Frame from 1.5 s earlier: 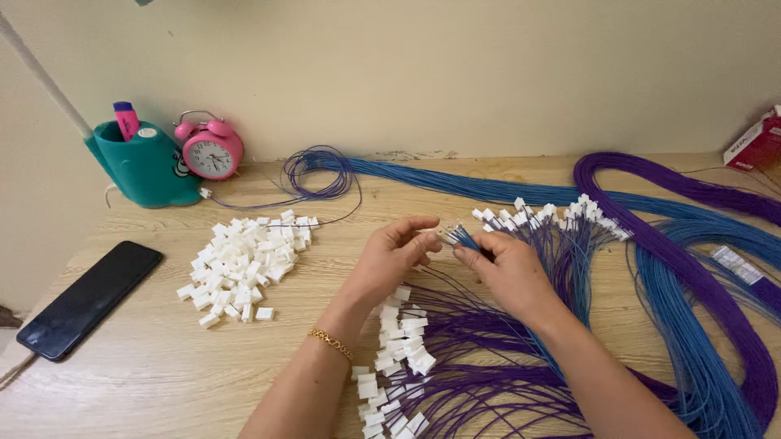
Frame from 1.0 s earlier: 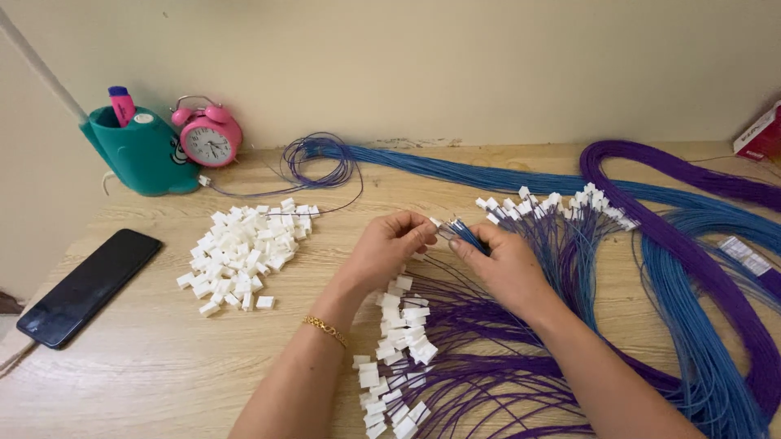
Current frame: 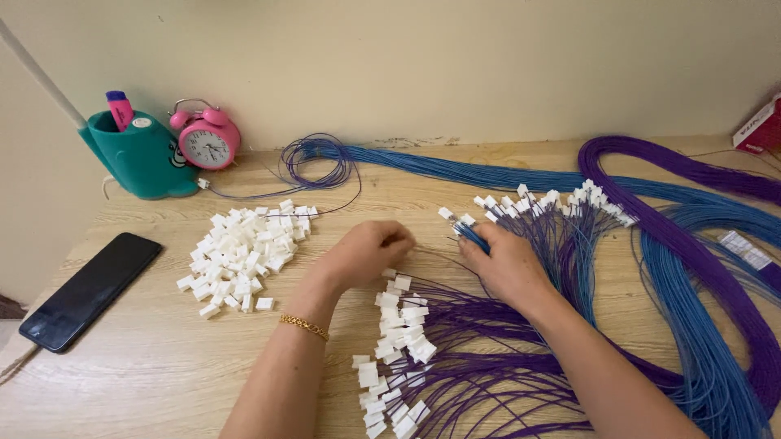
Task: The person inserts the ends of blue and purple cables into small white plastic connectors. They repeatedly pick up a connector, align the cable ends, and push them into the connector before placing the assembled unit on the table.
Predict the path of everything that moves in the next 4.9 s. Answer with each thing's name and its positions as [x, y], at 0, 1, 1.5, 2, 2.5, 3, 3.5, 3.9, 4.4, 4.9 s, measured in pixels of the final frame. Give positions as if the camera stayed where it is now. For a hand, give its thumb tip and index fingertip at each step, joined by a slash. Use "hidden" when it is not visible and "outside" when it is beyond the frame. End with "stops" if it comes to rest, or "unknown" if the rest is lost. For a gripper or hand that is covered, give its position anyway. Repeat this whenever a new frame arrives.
bunch of blue cables: [475, 239] [471, 238] [469, 240] [470, 239] [471, 239] [473, 227] [458, 242] [459, 240] [454, 240] [465, 238]
white connector with purple wire: hidden [430, 241] [436, 245] [437, 248] [439, 245] [440, 234] [453, 226] [453, 226] [453, 226] hidden
white connector with purple wire: hidden hidden hidden hidden hidden hidden [390, 272] [392, 272] [422, 238] [421, 235]
left hand: [405, 251]/[413, 247] [426, 236]/[434, 228] [433, 240]/[439, 232] [438, 243]/[444, 235] [441, 240]/[447, 233] [431, 242]/[435, 233] [395, 258]/[402, 246] [385, 285]/[400, 273] [420, 234]/[428, 225] [431, 239]/[433, 235]
right hand: [460, 244]/[466, 242] [456, 246]/[469, 255] [453, 247]/[465, 257] [452, 246]/[463, 257] [454, 246]/[465, 254] [453, 226]/[462, 241] [446, 249]/[451, 265] [454, 248]/[449, 261] [449, 245]/[445, 263] [450, 248]/[449, 255]

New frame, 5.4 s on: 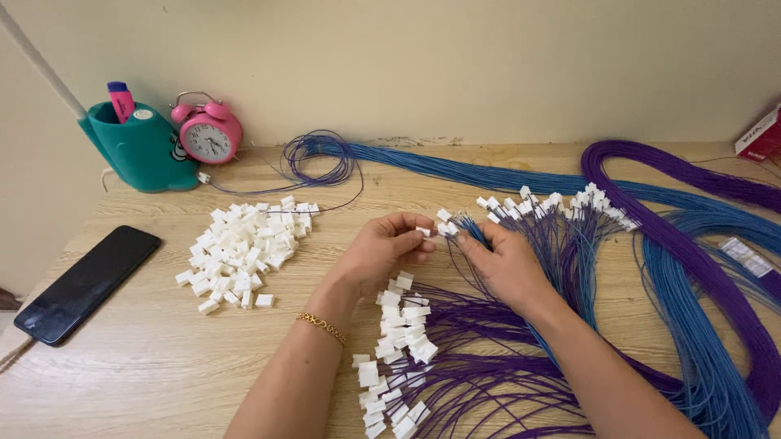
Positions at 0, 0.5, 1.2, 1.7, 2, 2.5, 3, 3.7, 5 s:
bunch of blue cables: [475, 233] [473, 237] [478, 237] [473, 239] [472, 240] [449, 250] [457, 243] [459, 238] [475, 242]
white connector with purple wire: [422, 232] [425, 232] [429, 234] [435, 242] [435, 240] [439, 228] stops
white connector with purple wire: hidden hidden hidden hidden hidden hidden [421, 254] [430, 241] [429, 244]
left hand: [421, 235]/[429, 226] [423, 230]/[431, 216] [431, 235]/[436, 218] [440, 244]/[445, 226] [440, 244]/[446, 223] [418, 245]/[422, 218] [417, 263]/[424, 244] [432, 252]/[435, 240] [426, 243]/[431, 232]
right hand: [459, 234]/[459, 241] [454, 238]/[460, 249] [460, 245]/[469, 255] [455, 244]/[469, 255] [458, 241]/[467, 254] [440, 261]/[441, 274] [446, 245]/[442, 257] [455, 242]/[453, 245] [455, 251]/[463, 252]

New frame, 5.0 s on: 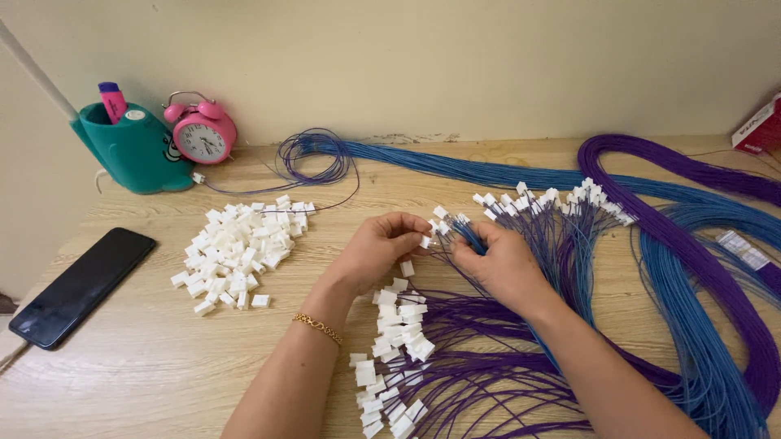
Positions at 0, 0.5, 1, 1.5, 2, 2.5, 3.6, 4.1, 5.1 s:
bunch of blue cables: [471, 239] [470, 238] [466, 240] [466, 240] [469, 237] [466, 240] [458, 236] [451, 239] [464, 237]
white connector with purple wire: [425, 241] [427, 243] [429, 241] [429, 239] [436, 240] [440, 244] [432, 223] stops
white connector with purple wire: hidden hidden hidden hidden [402, 269] [402, 269] [399, 264] [435, 238] [437, 239]
left hand: [421, 240]/[427, 230] [423, 242]/[427, 231] [427, 237]/[427, 227] [425, 235]/[426, 222] [432, 236]/[434, 223] [438, 241]/[439, 226] [389, 277]/[407, 261] [428, 237]/[432, 229] [432, 237]/[431, 237]
right hand: [451, 248]/[459, 249] [453, 249]/[463, 247] [450, 247]/[457, 243] [450, 244]/[457, 245] [451, 246]/[458, 250] [449, 244]/[458, 250] [447, 244]/[444, 250] [445, 242]/[444, 260] [452, 239]/[458, 249]

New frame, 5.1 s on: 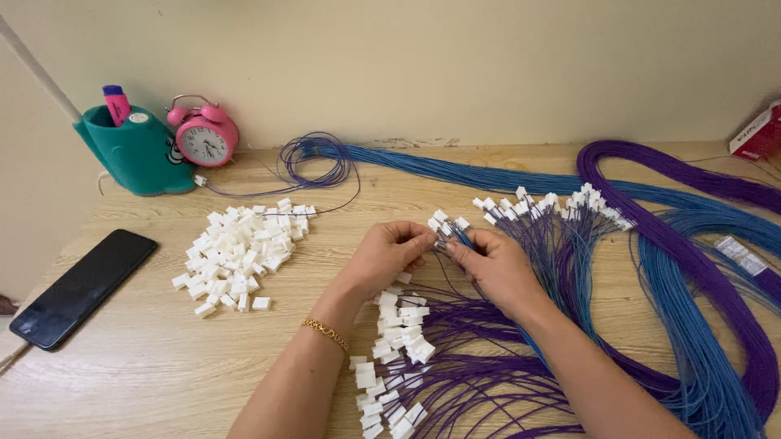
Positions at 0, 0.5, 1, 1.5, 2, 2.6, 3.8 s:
left hand: [432, 240]/[431, 240] [432, 244]/[433, 248] [432, 245]/[433, 245] [418, 232]/[426, 227] [422, 236]/[421, 217] [426, 242]/[427, 219] [427, 247]/[429, 220]

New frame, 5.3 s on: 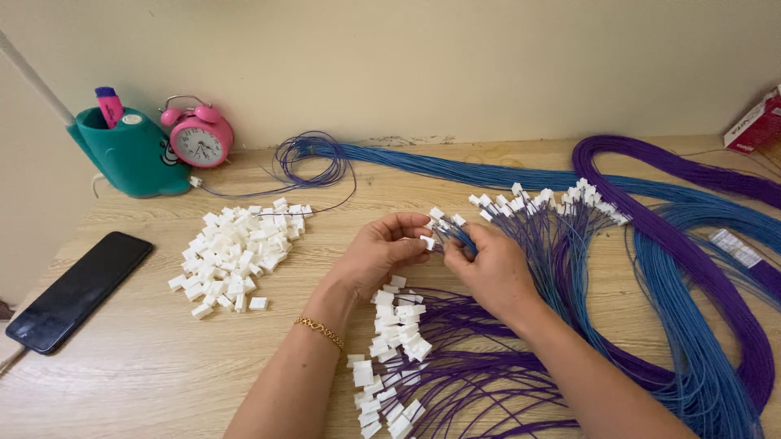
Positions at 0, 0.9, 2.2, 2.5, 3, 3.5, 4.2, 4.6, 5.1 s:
white connector with purple wire: [427, 243] [428, 241] [423, 238] [419, 231] [427, 224] stops
white connector with purple wire: hidden hidden [399, 282] [399, 282] [403, 277] [404, 270] [420, 242] stops
left hand: [427, 245]/[426, 219] [429, 245]/[428, 219] [421, 246]/[421, 225] [415, 252]/[416, 236] [399, 289]/[407, 278] [405, 282]/[410, 268] [420, 245]/[426, 232] stops
right hand: [448, 245]/[462, 253] [447, 242]/[457, 251] [437, 235]/[441, 239] [434, 255]/[435, 252] [450, 240]/[446, 251] [448, 241]/[445, 248] [446, 247]/[450, 244] stops

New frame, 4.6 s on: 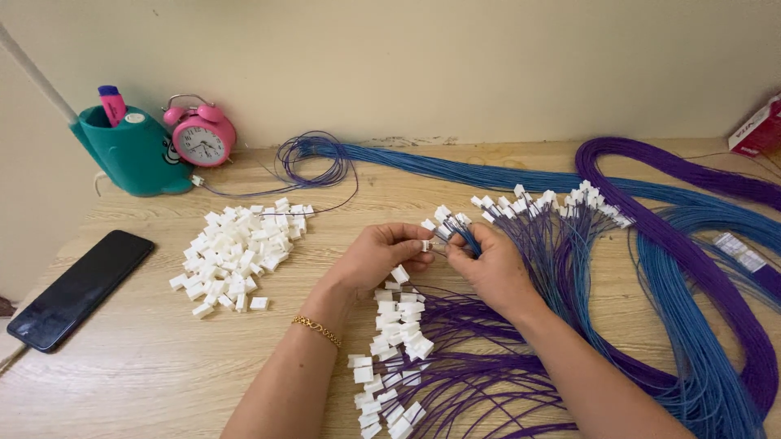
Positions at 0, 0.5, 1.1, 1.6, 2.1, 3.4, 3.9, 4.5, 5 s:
bunch of blue cables: [469, 240] [467, 241] [465, 243] [465, 242] [465, 245] [443, 272] [458, 243] [456, 245] [471, 241]
right hand: [451, 247]/[456, 244] [448, 252]/[452, 248] [444, 255]/[451, 256] [449, 244]/[452, 249] [446, 253]/[453, 255] [426, 282]/[449, 287] [443, 253]/[456, 272] [446, 251]/[450, 263] [452, 245]/[459, 250]

